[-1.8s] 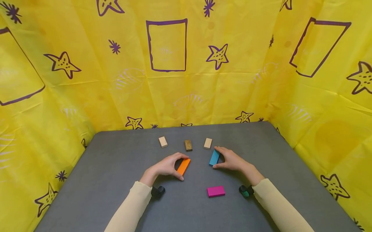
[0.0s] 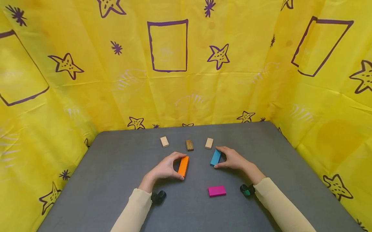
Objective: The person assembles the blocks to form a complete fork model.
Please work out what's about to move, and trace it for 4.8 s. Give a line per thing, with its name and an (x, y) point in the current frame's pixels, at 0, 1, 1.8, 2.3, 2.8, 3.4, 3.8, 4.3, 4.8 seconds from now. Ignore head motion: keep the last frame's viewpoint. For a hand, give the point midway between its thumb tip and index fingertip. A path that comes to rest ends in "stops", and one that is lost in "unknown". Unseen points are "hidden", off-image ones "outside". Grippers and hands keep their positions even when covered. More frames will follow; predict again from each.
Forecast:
orange rectangular block: (184, 166) (183, 166) (184, 169) (187, 169) (189, 171) (191, 172) stops
left hand: (183, 168) (183, 168) (184, 170) (187, 171) (190, 172) (191, 174) stops

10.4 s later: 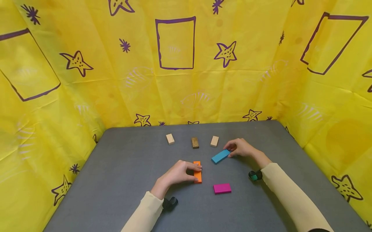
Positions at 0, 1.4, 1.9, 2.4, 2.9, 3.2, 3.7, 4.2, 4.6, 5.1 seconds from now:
blue rectangular block: (221, 156) (213, 156) (208, 155) (203, 156) (200, 156) (197, 156) stops
right hand: (224, 154) (218, 157) (213, 157) (209, 157) (205, 158) (203, 158) (202, 159) stops

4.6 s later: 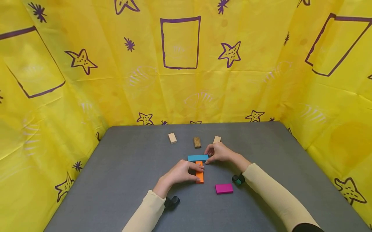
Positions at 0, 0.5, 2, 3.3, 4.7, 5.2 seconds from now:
right hand: (204, 161) (204, 161) (204, 161) (218, 155) (227, 187) (225, 186)

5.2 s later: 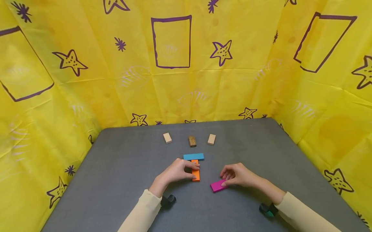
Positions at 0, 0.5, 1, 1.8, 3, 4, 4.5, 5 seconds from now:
magenta rectangular block: (219, 186) (218, 186) (217, 187) (217, 187) (214, 188) (204, 188) (200, 189) (198, 189)
right hand: (220, 183) (217, 181) (214, 181) (216, 189) (212, 190) (201, 191) (198, 191) (196, 192)

